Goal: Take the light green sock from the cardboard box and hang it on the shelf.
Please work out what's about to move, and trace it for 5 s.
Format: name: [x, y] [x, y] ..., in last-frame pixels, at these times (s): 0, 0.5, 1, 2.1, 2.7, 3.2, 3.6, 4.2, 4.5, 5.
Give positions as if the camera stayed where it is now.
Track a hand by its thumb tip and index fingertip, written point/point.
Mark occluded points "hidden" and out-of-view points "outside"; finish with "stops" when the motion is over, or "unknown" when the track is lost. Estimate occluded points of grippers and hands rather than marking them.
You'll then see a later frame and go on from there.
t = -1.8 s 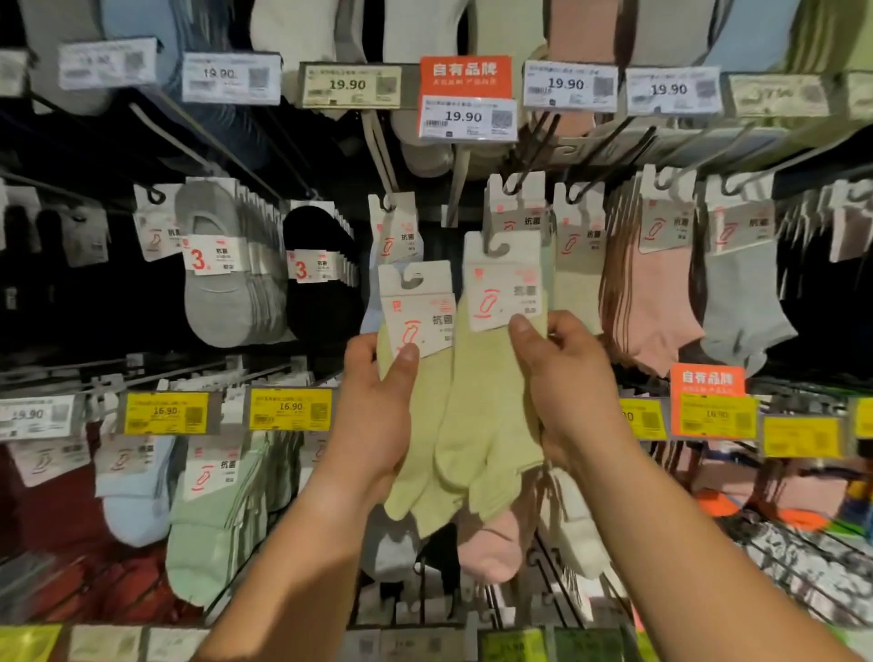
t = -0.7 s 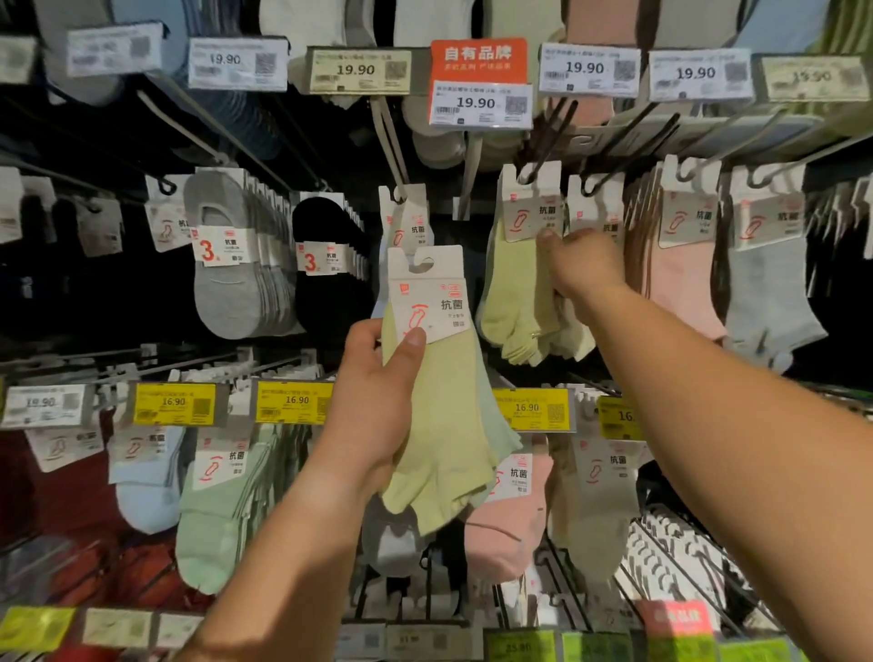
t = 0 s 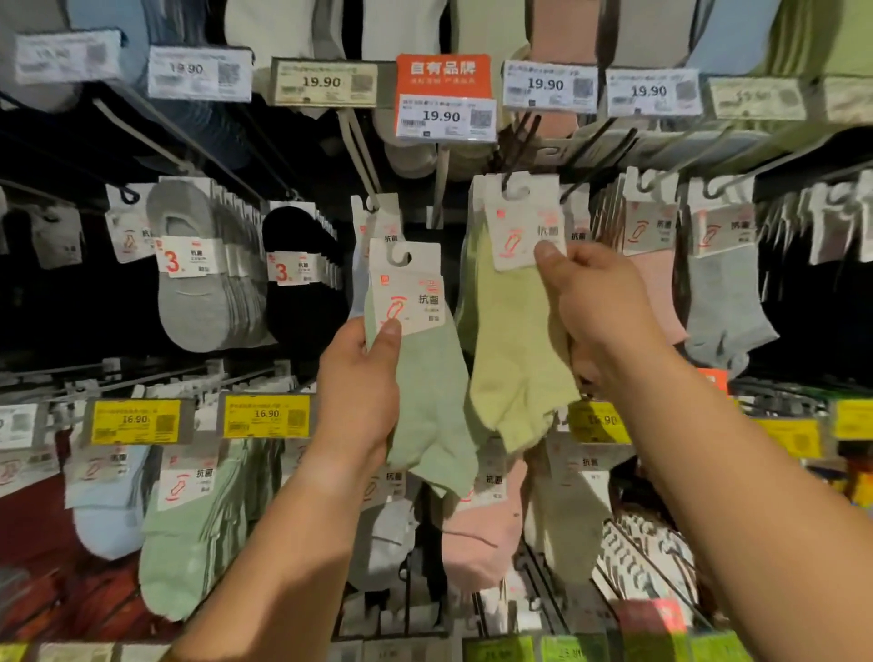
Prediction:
yellow-green sock pack: [522, 314] [528, 264] [504, 350] [504, 350] [504, 350] [504, 350] [504, 350] [504, 350] hidden hidden
light green sock pack: [427, 371] [426, 381] [438, 370] [545, 250] [548, 247] [526, 266] [501, 271] [501, 271] hidden hidden
left hand: [389, 321]/[402, 314] [384, 326]/[399, 319] [400, 317]/[413, 312] [515, 172]/[512, 185] [514, 180]/[514, 196] [499, 208]/[484, 234] [490, 316]/[457, 301] [701, 408]/[678, 378] unknown
right hand: [535, 247]/[523, 263] [533, 199]/[529, 211] [522, 225]/[525, 249] [565, 166]/[557, 195] [557, 173]/[549, 206] [538, 202]/[535, 217] [502, 307]/[525, 320] [708, 428]/[768, 427] unknown

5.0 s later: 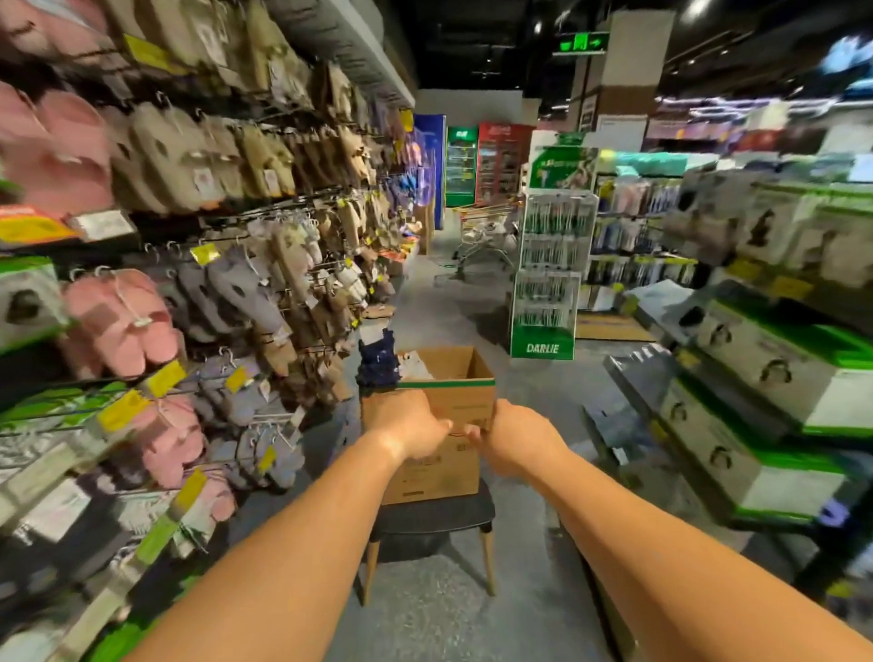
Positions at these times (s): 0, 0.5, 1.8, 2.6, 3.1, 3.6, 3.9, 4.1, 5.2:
light green sock pack: hidden [448, 348] [449, 373] [455, 369] [458, 336] [456, 297] [419, 306] [364, 342] hidden
left hand: [454, 417]/[433, 412] [449, 378]/[440, 382] [460, 386]/[461, 395] [452, 374]/[455, 381] [453, 333]/[456, 340] [434, 286]/[434, 293] [403, 282]/[391, 301] [334, 326]/[318, 348] unknown
right hand: [462, 424]/[485, 417] [456, 386]/[472, 390] [455, 391]/[457, 396] [447, 371]/[445, 379] [450, 337]/[449, 339] [443, 281]/[439, 293] [408, 292]/[404, 301] [346, 321]/[334, 331] unknown

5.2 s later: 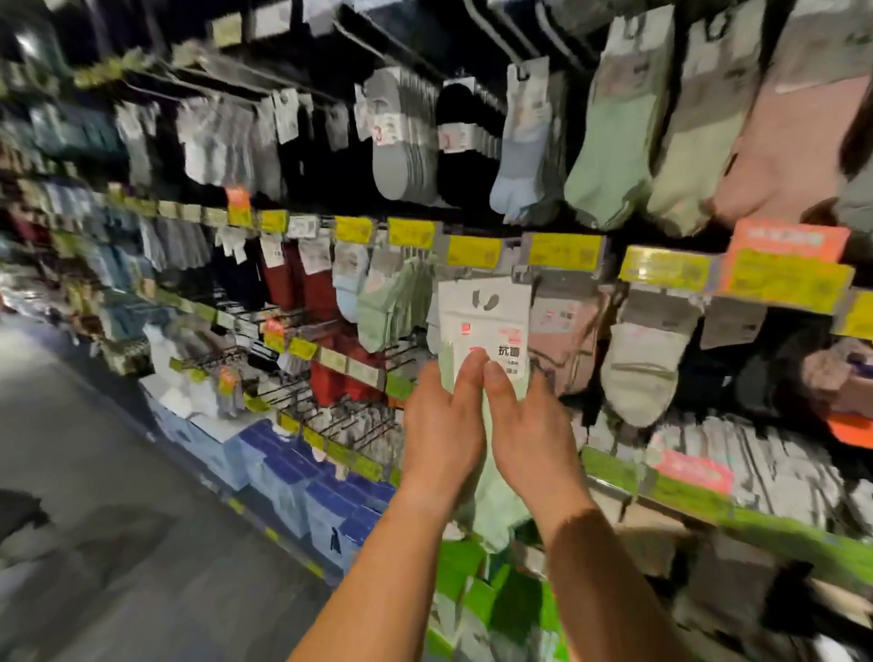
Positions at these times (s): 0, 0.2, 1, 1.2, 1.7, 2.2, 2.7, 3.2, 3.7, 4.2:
light green sock pack: [488, 410] [441, 365] [469, 301] [484, 298] [537, 191] [605, 98] [625, 130] [565, 120] hidden hidden
light green sock pack: hidden hidden [461, 247] [473, 243] [470, 240] [502, 226] [498, 227] [507, 236] [577, 132] [610, 111]
light green sock pack: hidden hidden hidden hidden hidden hidden hidden [475, 173] [501, 220] [501, 222]
left hand: [476, 351]/[479, 362] [436, 318]/[438, 330] [455, 267]/[466, 253] [463, 263]/[473, 248] [463, 212]/[463, 209] [482, 189]/[486, 186] [477, 189]/[485, 188] [493, 190]/[492, 191] [478, 182]/[487, 181] [477, 182]/[486, 179]
right hand: [492, 365]/[500, 368] [447, 326]/[460, 331] [489, 266]/[503, 294] [504, 265]/[520, 263] [555, 137]/[565, 135] [623, 14]/[626, 18] [638, 72]/[660, 75] [515, 197]/[534, 203] [592, 89]/[582, 103] [625, 50]/[627, 59]

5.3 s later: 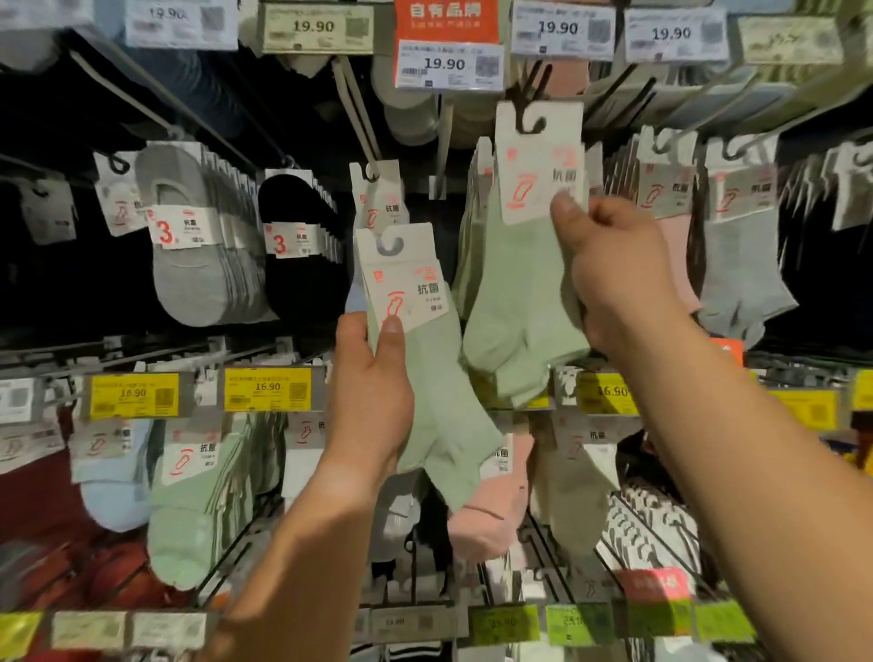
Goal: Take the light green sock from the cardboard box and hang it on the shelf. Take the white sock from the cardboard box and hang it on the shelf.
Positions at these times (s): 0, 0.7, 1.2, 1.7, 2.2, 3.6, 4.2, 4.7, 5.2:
light green sock pack: [529, 257] [510, 240] hidden hidden hidden hidden hidden hidden hidden
light green sock pack: [427, 366] [431, 351] [519, 284] [547, 222] [514, 236] stops
left hand: [385, 313]/[389, 307] [386, 300]/[394, 308] [495, 225]/[495, 253] [515, 134]/[518, 163] [495, 236]/[469, 254] unknown
right hand: [555, 200]/[547, 218] [525, 188]/[549, 200] [545, 223]/[532, 235] [568, 118]/[544, 156] [520, 231]/[539, 238] unknown

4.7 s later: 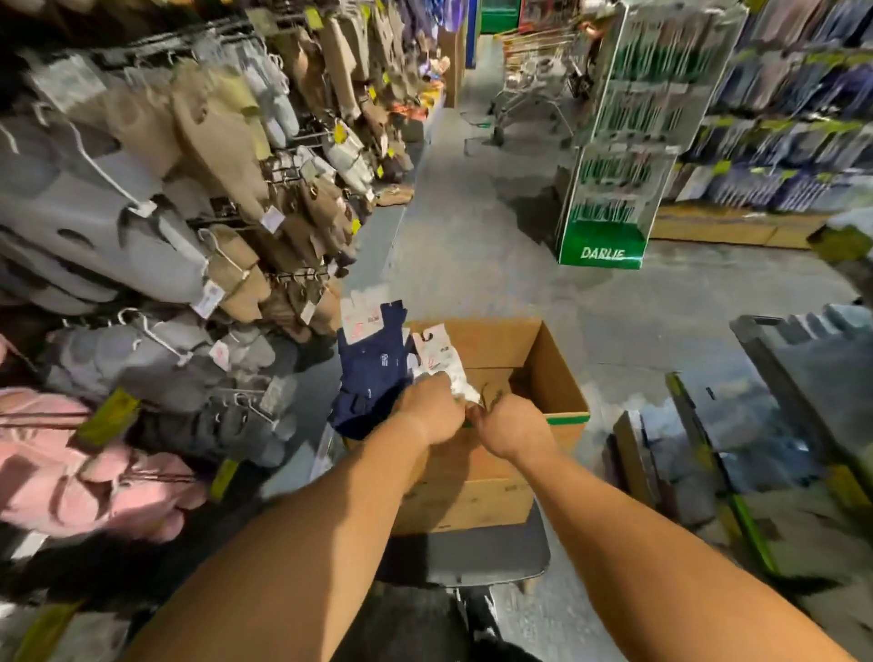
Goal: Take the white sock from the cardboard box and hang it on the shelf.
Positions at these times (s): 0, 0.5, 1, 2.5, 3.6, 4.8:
white sock pack: [442, 366] [449, 377] [447, 388] [310, 268] hidden hidden
left hand: [458, 401]/[444, 389] [437, 354]/[434, 355] [434, 366]/[430, 368] [292, 246]/[294, 236] unknown
right hand: [469, 404]/[490, 420] [449, 343]/[450, 345] [432, 349]/[440, 346] [281, 217]/[263, 204] unknown

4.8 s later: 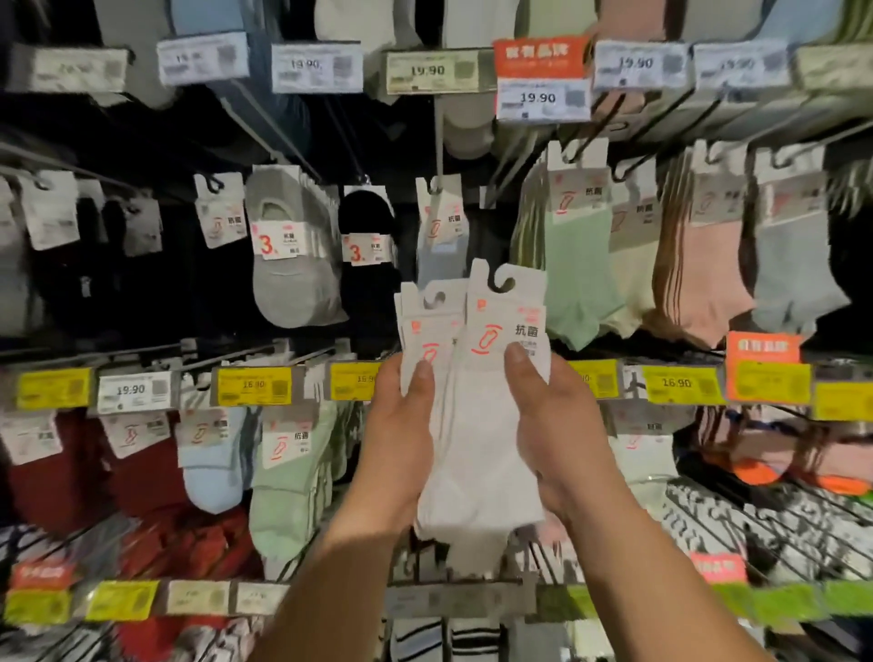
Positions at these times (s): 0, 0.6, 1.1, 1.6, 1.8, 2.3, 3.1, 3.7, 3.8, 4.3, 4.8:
white sock pack: [491, 403] [536, 275] [531, 238] [528, 260] [503, 261] [514, 228] hidden hidden hidden hidden hidden
white sock pack: [436, 358] [466, 331] [450, 347] [457, 345] [457, 346] [461, 345] [532, 260] [499, 260] [496, 259] hidden hidden
white sock pack: hidden hidden hidden hidden hidden [413, 271] [459, 305] [449, 306] [453, 307] [531, 263] [525, 265]
left hand: [425, 362]/[437, 351] [450, 264]/[455, 260] [415, 275]/[426, 273] [423, 273]/[433, 273] [425, 275]/[434, 277] [440, 276]/[431, 270] [434, 246]/[445, 234] [415, 248]/[425, 240] [422, 247]/[433, 239] [510, 197]/[522, 207] [504, 189]/[509, 211]
right hand: [511, 350]/[495, 341] [558, 187]/[540, 200] [539, 178]/[527, 195] [534, 194]/[538, 203] [518, 226]/[517, 231] [473, 254]/[486, 277] [545, 179]/[548, 207] [528, 216]/[522, 219] [523, 222]/[527, 214] [562, 193]/[551, 213] [545, 183]/[537, 216]

